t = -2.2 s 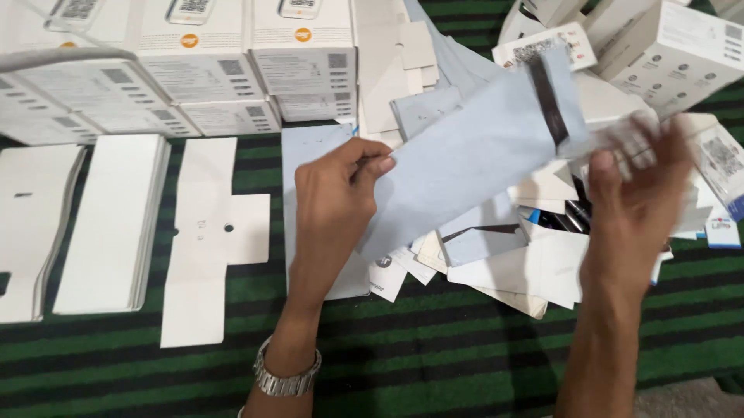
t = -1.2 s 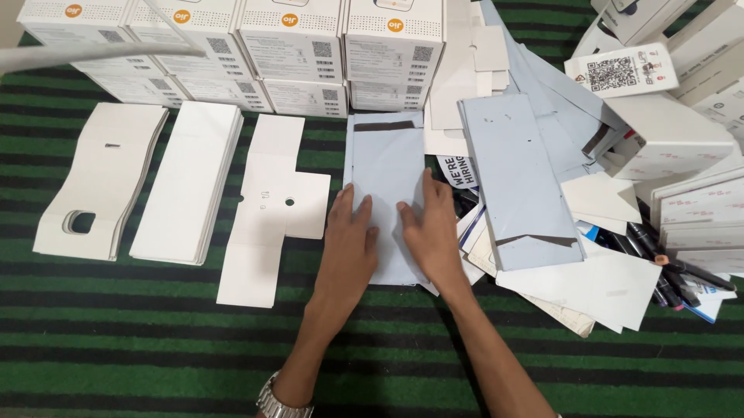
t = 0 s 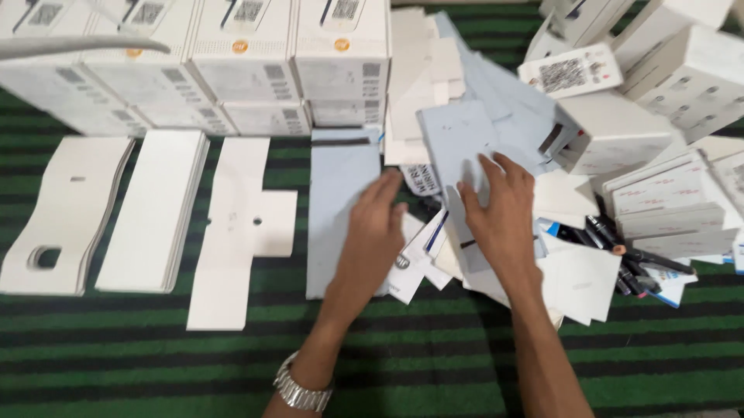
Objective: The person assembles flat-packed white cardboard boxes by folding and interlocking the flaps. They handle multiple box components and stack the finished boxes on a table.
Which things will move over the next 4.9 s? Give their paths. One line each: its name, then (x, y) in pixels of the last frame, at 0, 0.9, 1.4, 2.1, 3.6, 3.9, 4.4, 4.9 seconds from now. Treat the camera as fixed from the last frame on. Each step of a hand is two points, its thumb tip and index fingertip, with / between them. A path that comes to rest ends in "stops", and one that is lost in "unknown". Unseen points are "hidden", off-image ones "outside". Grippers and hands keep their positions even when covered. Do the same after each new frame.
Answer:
light blue mailer with torn black strip: (474, 180) (513, 172) (487, 157) (503, 153) (474, 179) (394, 215) (349, 208) (343, 213)
left hand: (399, 207)/(396, 176) (461, 170)/(444, 148) (459, 146)/(471, 150) (489, 151)/(498, 142) (436, 174)/(435, 148) (326, 180)/(320, 157) (319, 197)/(321, 172) (315, 212)/(319, 176)
right hand: (457, 185)/(480, 155) (536, 153)/(537, 149) (515, 156)/(502, 149) (510, 162)/(490, 157) (484, 193)/(508, 152) (402, 220)/(434, 174) (369, 217)/(391, 176) (375, 219)/(375, 179)

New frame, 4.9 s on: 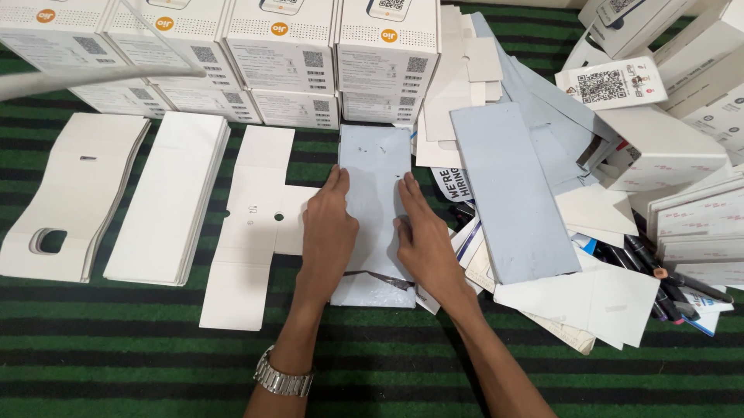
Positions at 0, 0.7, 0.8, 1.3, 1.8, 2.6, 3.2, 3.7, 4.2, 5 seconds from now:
plain light blue mailer: (514, 192) (501, 181) (503, 183) (534, 170) (530, 182) (529, 216) (516, 162) (459, 217) (388, 216) (381, 216)
left hand: (337, 210)/(344, 173) (420, 196)/(421, 167) (459, 196)/(454, 167) (500, 155)/(506, 149) (516, 156)/(506, 138) (521, 177)/(531, 155) (480, 136)/(474, 126) (383, 156)/(385, 152) (342, 184)/(342, 165) (341, 190)/(347, 166)
right hand: (400, 223)/(403, 180) (489, 180)/(531, 151) (495, 184)/(545, 158) (549, 157)/(535, 159) (543, 156)/(522, 159) (564, 210)/(570, 192) (532, 189)/(528, 166) (470, 228)/(491, 190) (402, 227)/(434, 186) (390, 237)/(407, 198)

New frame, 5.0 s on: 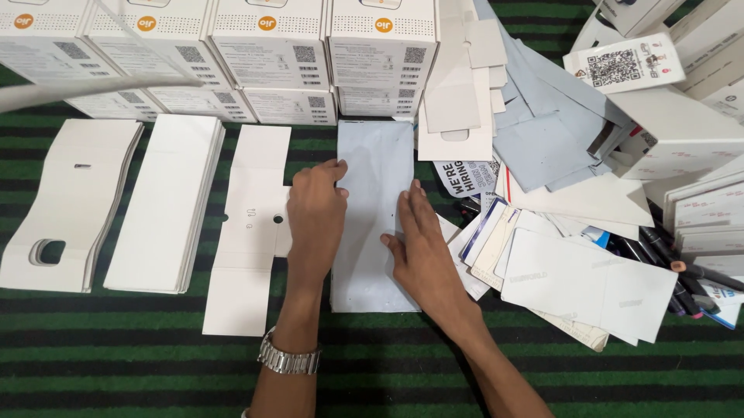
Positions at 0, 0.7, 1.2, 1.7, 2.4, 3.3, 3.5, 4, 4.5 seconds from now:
white T-shaped cardboard insert: (458, 60) (458, 60) (480, 46) (537, 164) (506, 156) (590, 138) (567, 147) (533, 158) (399, 186)
white cardboard insert with slot and window: (459, 142) (459, 142) (473, 128) (501, 218) (495, 252) (471, 168) (477, 175) (479, 195) (479, 195)
bunch of flat white cardboard inserts: hidden hidden (440, 113) (462, 178) (448, 130) (523, 181) stops
left hand: (336, 190)/(342, 165) (431, 154)/(427, 122) (442, 157)/(440, 128) (468, 170)/(441, 135) (475, 182)/(450, 156) (440, 124)/(427, 112) (441, 128)/(435, 109) (457, 124)/(452, 105) (357, 181)/(354, 137)
right hand: (387, 237)/(404, 196) (474, 136)/(491, 111) (481, 105)/(497, 102) (534, 235)/(537, 225) (484, 192)/(531, 161) (621, 165)/(631, 148) (605, 170)/(614, 149) (576, 176)/(581, 163) (445, 203)/(451, 190)

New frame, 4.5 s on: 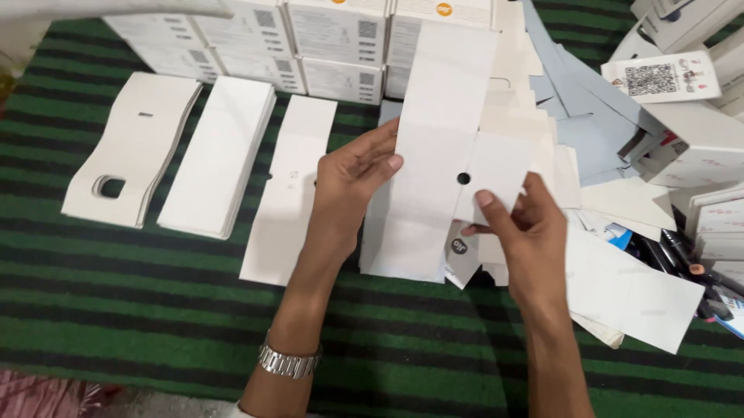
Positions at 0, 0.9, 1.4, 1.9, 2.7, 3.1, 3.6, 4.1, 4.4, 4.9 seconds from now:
white T-shaped cardboard insert: (442, 168) (354, 192) (298, 190) (297, 191) (292, 182) stops
white cardboard insert with slot and window: (529, 134) (529, 134) (529, 134) (529, 134) (537, 192) (538, 194) (559, 195) (586, 180) (548, 155) (336, 134)
left hand: (399, 162)/(399, 121) (329, 190)/(320, 154) (280, 182)/(268, 155) (274, 184)/(269, 150) (505, 207)/(499, 167) (499, 187)/(477, 143) (517, 177)/(508, 154) (533, 187)/(535, 154) (500, 168)/(499, 135) (294, 154)/(293, 120)
right hand: (481, 192)/(486, 181) (410, 196)/(416, 161) (320, 226)/(337, 168) (319, 234)/(334, 157) (541, 198)/(571, 178) (534, 201)/(571, 179) (587, 195)/(601, 197) (615, 198)/(633, 182) (531, 217)/(576, 170) (353, 198)/(363, 164)

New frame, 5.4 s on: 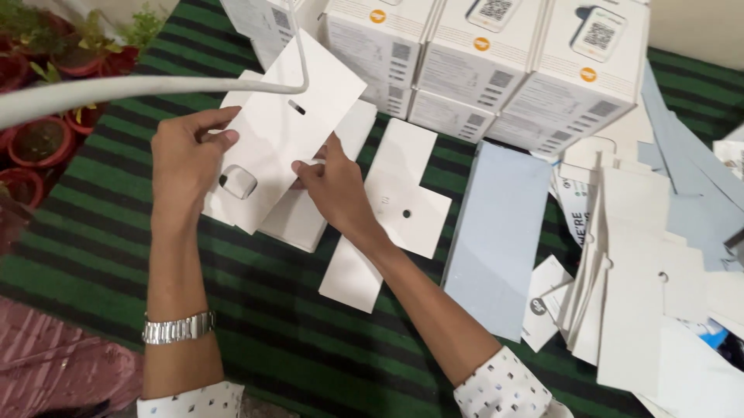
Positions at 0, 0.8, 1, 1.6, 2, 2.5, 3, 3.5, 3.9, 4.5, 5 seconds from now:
white cardboard insert with slot and window: (282, 130) (234, 152) (234, 148) (251, 156) stops
white cardboard insert with slot and window: (610, 139) (610, 139) (610, 139) (610, 139) (610, 139) (610, 139) (610, 139) (610, 139) (590, 117) outside (684, 178)
white T-shaped cardboard insert: hidden hidden hidden hidden hidden hidden hidden hidden hidden (636, 118) (683, 107)
bunch of flat white cardboard inserts: (630, 273) (630, 273) (630, 273) (630, 273) (630, 273) (630, 273) (678, 285) (738, 294) outside stops
left hand: (233, 140)/(231, 107) (216, 134)/(196, 118) (219, 113)/(197, 95) outside outside (536, 225)/(548, 207) (599, 303)/(605, 280) (580, 222)/(586, 192) (570, 196)/(559, 159) (586, 193)/(571, 150) (626, 139)/(627, 120)
right hand: (297, 162)/(319, 129) (288, 158)/(283, 137) (293, 143)/(284, 119) (363, 91)/(355, 59) (417, 134)/(413, 104) (577, 266)/(619, 238) (605, 305)/(681, 289) (613, 244)/(640, 217) (577, 151)/(616, 150) (714, 148)/(714, 145) (680, 210)/(692, 200)

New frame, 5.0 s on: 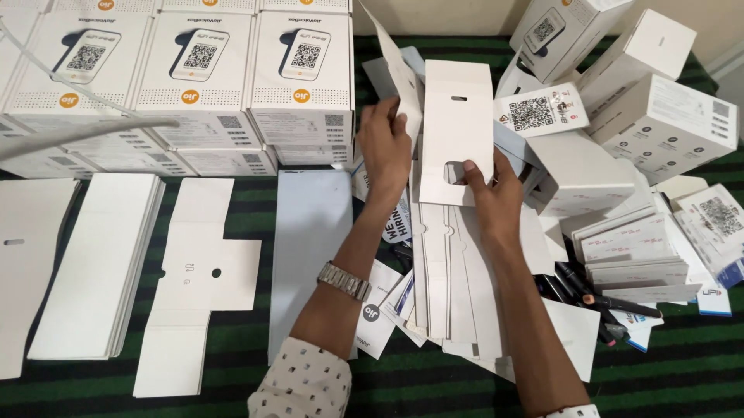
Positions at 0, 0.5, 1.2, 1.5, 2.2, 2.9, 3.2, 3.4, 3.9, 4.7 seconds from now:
white cardboard insert with slot and window: (457, 132) (508, 128) (383, 241) (384, 241) (377, 241) (380, 245) (328, 248) (246, 258) (37, 244) outside
white T-shaped cardboard insert: (399, 79) (386, 151) (394, 180) stops
bunch of flat white cardboard inserts: (465, 273) (465, 273) (465, 273) (489, 245) (503, 217) (481, 212) stops
left hand: (402, 112)/(397, 95) (368, 204)/(356, 177) (370, 248)/(361, 222) (368, 249)/(362, 226) (356, 248)/(353, 223) (356, 252)/(353, 220) (309, 254)/(302, 216) (234, 263)/(213, 223) outside outside
right hand: (468, 161)/(481, 147) (512, 179)/(512, 163) (460, 267)/(500, 235) (434, 280)/(491, 239) (515, 241)/(539, 200) (443, 249)/(454, 215) (373, 244)/(386, 201) (290, 254)/(303, 206) (109, 279)/(97, 245) (36, 272)/(14, 243)

